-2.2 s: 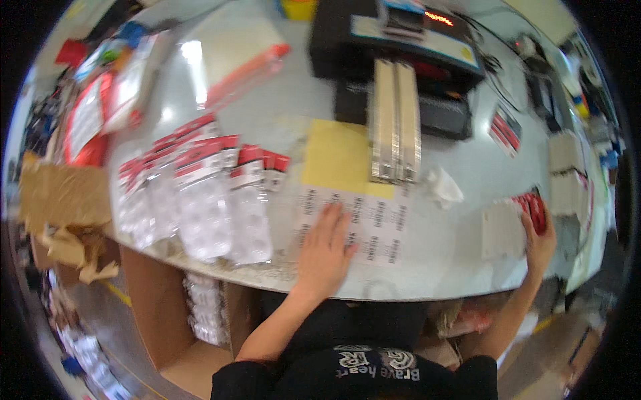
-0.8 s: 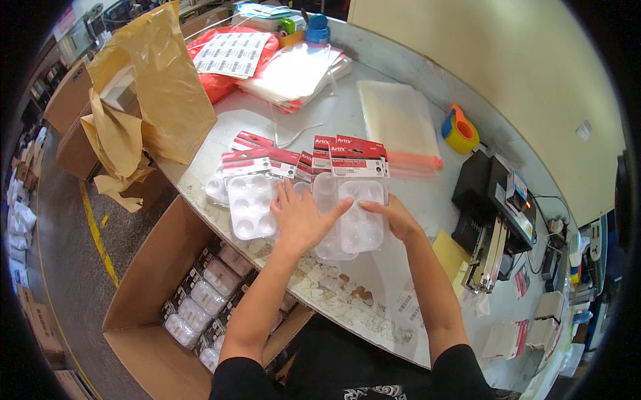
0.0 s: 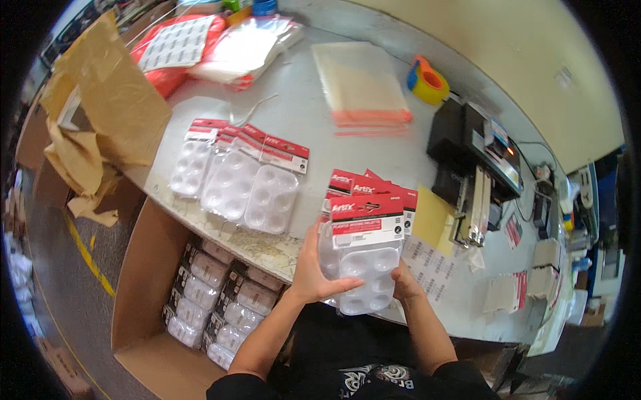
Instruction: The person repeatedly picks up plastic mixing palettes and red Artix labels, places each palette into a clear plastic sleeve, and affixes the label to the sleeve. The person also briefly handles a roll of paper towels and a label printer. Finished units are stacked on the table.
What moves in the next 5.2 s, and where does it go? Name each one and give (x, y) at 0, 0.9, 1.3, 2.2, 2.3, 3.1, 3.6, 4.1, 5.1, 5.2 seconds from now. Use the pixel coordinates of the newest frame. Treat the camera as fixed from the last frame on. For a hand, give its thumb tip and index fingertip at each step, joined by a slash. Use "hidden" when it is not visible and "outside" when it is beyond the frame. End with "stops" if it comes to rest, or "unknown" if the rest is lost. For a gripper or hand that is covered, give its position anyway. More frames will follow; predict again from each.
stack of packaged white palettes with red labels: (365, 250) (382, 239) (329, 210) (289, 207) (290, 220) (252, 244) (293, 229) (306, 263) (319, 293) (319, 293)
left hand: (360, 281)/(324, 217) (364, 285)/(344, 211) (334, 218)/(310, 179) (294, 220)/(255, 175) (298, 247)/(257, 191) (269, 308)/(252, 257) (302, 266)/(307, 235) (274, 266)/(283, 234) (290, 294)/(307, 265) (290, 294)/(307, 265)
right hand: (391, 272)/(369, 241) (365, 288)/(358, 248) (328, 229)/(327, 206) (300, 221)/(295, 200) (310, 236)/(297, 212) (296, 326)/(304, 219) (317, 279)/(339, 195) (345, 304)/(366, 237) (368, 309)/(364, 297) (368, 309)/(363, 299)

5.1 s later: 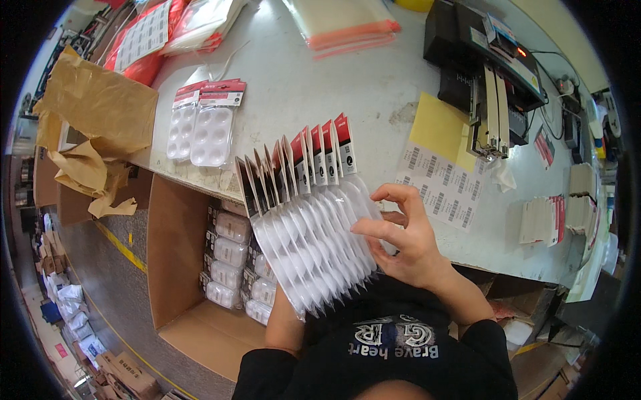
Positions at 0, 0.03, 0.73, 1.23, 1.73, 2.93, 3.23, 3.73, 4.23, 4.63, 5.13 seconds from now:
stack of packaged white palettes with red labels: (311, 225) (310, 225) (320, 214) (320, 208) (313, 201) (243, 237) (244, 247) (268, 250) (334, 254) (299, 270) (300, 266)
single packaged white palette with red label: hidden hidden hidden hidden hidden (220, 123) (226, 98) stops
clear plastic bag with red seal strip: hidden hidden hidden hidden hidden hidden (336, 17) (347, 114) (346, 144) (344, 141) (353, 145)
left hand: (289, 231)/(311, 199) (289, 231)/(311, 198) (292, 234)/(313, 203) (299, 255)/(317, 206) (299, 258)/(318, 200) (262, 243)/(268, 215) (266, 252)/(271, 227) (271, 270)/(276, 234) (324, 306)/(310, 247) (304, 320)/(297, 273) (313, 331)/(304, 269)
right hand: (372, 239)/(357, 224) (372, 239)/(357, 227) (370, 250)/(371, 230) (367, 260)/(356, 243) (357, 255)/(340, 244) (257, 133)/(250, 145) (345, 66)/(346, 44) (377, 139)/(376, 133) (365, 158)/(364, 154) (370, 167)/(364, 154) (373, 163)/(370, 160)

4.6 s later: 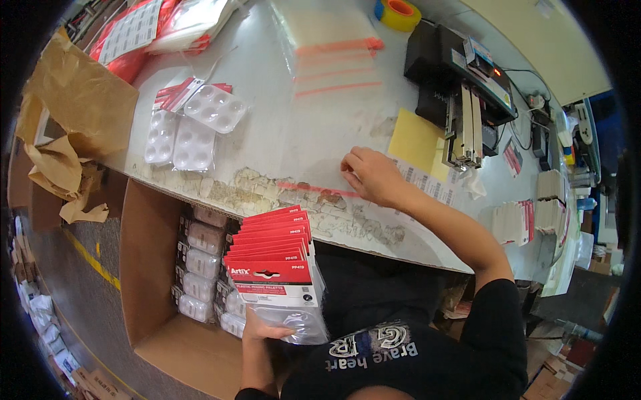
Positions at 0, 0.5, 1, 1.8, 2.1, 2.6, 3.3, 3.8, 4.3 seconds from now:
stack of packaged white palettes with red labels: (280, 280) (283, 276) (364, 278) (357, 277) (351, 275) (354, 275) (346, 275) (341, 277) (339, 276)
clear plastic bag with red seal strip: (325, 152) (334, 156) (358, 177) (358, 167) (351, 169) (351, 170) (357, 175) (373, 202) (363, 183)
left hand: (289, 330)/(278, 283) (302, 339)/(286, 278) (354, 331)/(325, 257) (360, 318)/(319, 256) (361, 317)/(344, 269) (362, 309)/(348, 267) (348, 309)/(331, 270) (341, 309)/(322, 274) (340, 310)/(309, 267)
right hand: (350, 177)/(345, 164) (353, 174)/(350, 171) (369, 216)/(368, 210) (377, 239)/(379, 234) (349, 235)/(352, 231) (351, 240)/(350, 219) (394, 240)/(388, 230) (385, 278)/(395, 268) (378, 209)/(387, 187)

